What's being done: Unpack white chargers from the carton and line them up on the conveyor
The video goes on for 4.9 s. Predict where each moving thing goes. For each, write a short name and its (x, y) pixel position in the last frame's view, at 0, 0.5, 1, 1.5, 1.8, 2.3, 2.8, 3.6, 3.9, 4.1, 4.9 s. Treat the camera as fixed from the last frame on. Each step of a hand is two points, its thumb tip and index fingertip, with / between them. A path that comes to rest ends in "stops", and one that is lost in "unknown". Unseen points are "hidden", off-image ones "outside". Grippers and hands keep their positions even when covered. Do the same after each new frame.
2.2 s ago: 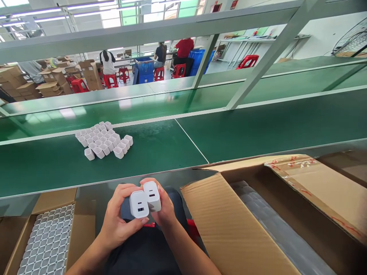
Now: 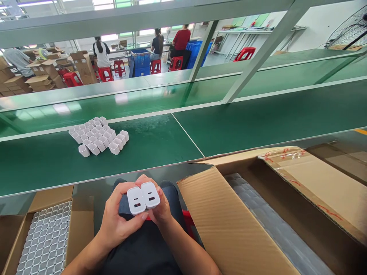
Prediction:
pair of white charger shells: (143, 198) (143, 199) (145, 203) (146, 203) (145, 204) (136, 201) (129, 175) (146, 158) (150, 156) (153, 155) (155, 154)
left hand: (195, 207)/(189, 188) (192, 208)/(189, 188) (196, 210)/(190, 192) (197, 212)/(190, 191) (197, 211)/(190, 191) (197, 200)/(190, 182) (189, 173)/(179, 163) (182, 158)/(178, 150) (181, 157)/(177, 153) (181, 157)/(177, 150) (180, 158)/(176, 147)
right hand: (211, 185)/(189, 186) (211, 186)/(191, 184) (212, 190)/(190, 186) (213, 191)/(192, 188) (213, 191)/(192, 187) (204, 192)/(195, 178) (179, 181)/(184, 161) (190, 154)/(174, 144) (188, 148)/(177, 143) stops

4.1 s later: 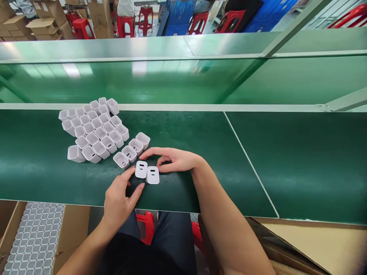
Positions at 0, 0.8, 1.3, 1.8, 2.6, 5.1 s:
left hand: (192, 181)/(187, 168) (191, 181)/(187, 164) (191, 181)/(187, 164) (191, 181)/(187, 166) (197, 187)/(184, 166) outside
right hand: (208, 169)/(191, 158) (207, 177)/(190, 157) (204, 178)/(188, 159) (203, 174)/(191, 161) (203, 163)/(191, 155) unknown

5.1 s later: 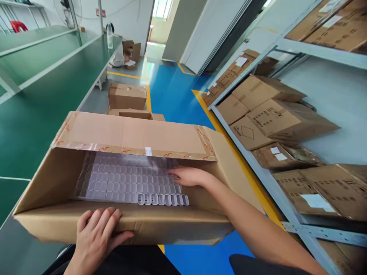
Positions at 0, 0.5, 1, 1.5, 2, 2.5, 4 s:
row of five white charger shells: (154, 199) (155, 197) (149, 199) outside hidden hidden hidden
left hand: (182, 225)/(171, 209) (182, 222)/(170, 209) (183, 219)/(171, 205) (187, 227)/(174, 199) unknown
right hand: (227, 180)/(217, 174) (211, 198)/(194, 202) (204, 194)/(186, 193) (124, 184)/(54, 151) unknown

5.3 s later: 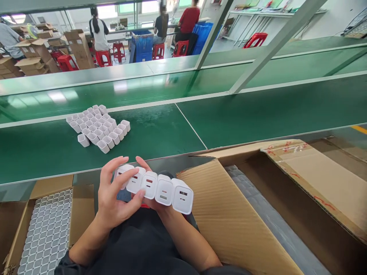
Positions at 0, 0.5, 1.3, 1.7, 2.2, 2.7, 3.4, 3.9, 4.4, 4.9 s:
row of five white charger shells: (151, 186) (148, 184) (145, 157) (125, 141) (121, 126) hidden hidden hidden hidden hidden
row of three white charger shells: hidden hidden hidden hidden hidden hidden (281, 241) (257, 247) (257, 237) (259, 169)
left hand: (192, 185)/(190, 169) (200, 189)/(196, 172) (163, 150)/(167, 150) (166, 149)/(169, 151) (166, 151)/(165, 151) (274, 209)/(294, 207) (323, 264)/(338, 262) (323, 271)/(341, 264) (316, 273)/(329, 254) (308, 229)/(296, 182)
right hand: (203, 171)/(188, 157) (198, 172)/(187, 159) (192, 155)/(203, 128) (175, 146)/(178, 120) (170, 137)/(175, 118) outside/(366, 271) outside outside outside outside/(350, 196)

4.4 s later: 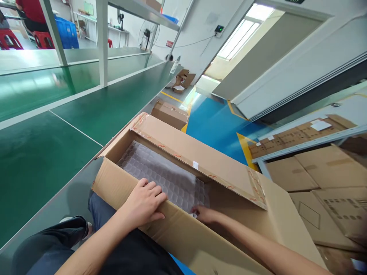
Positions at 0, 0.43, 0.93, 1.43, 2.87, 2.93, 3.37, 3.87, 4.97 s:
row of three white charger shells: (196, 214) (137, 195) outside outside hidden outside hidden outside outside
left hand: (217, 217)/(215, 197) (190, 215)/(170, 180) outside/(125, 258) outside/(136, 262) outside/(125, 260) outside/(126, 258) outside/(113, 252) outside/(143, 256) (146, 269)/outside
right hand: (244, 212)/(236, 208) (210, 184)/(195, 168) (161, 251)/(147, 228) (168, 245)/(153, 238) unknown

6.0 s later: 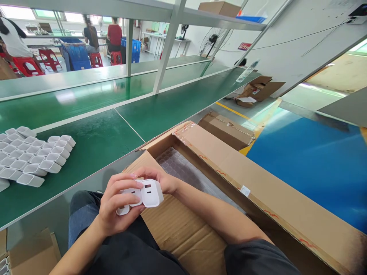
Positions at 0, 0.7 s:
row of three white charger shells: (138, 196) (117, 191)
left hand: (192, 199)/(190, 198) (137, 168)/(138, 163)
right hand: (201, 196)/(185, 178) (172, 171)/(164, 163)

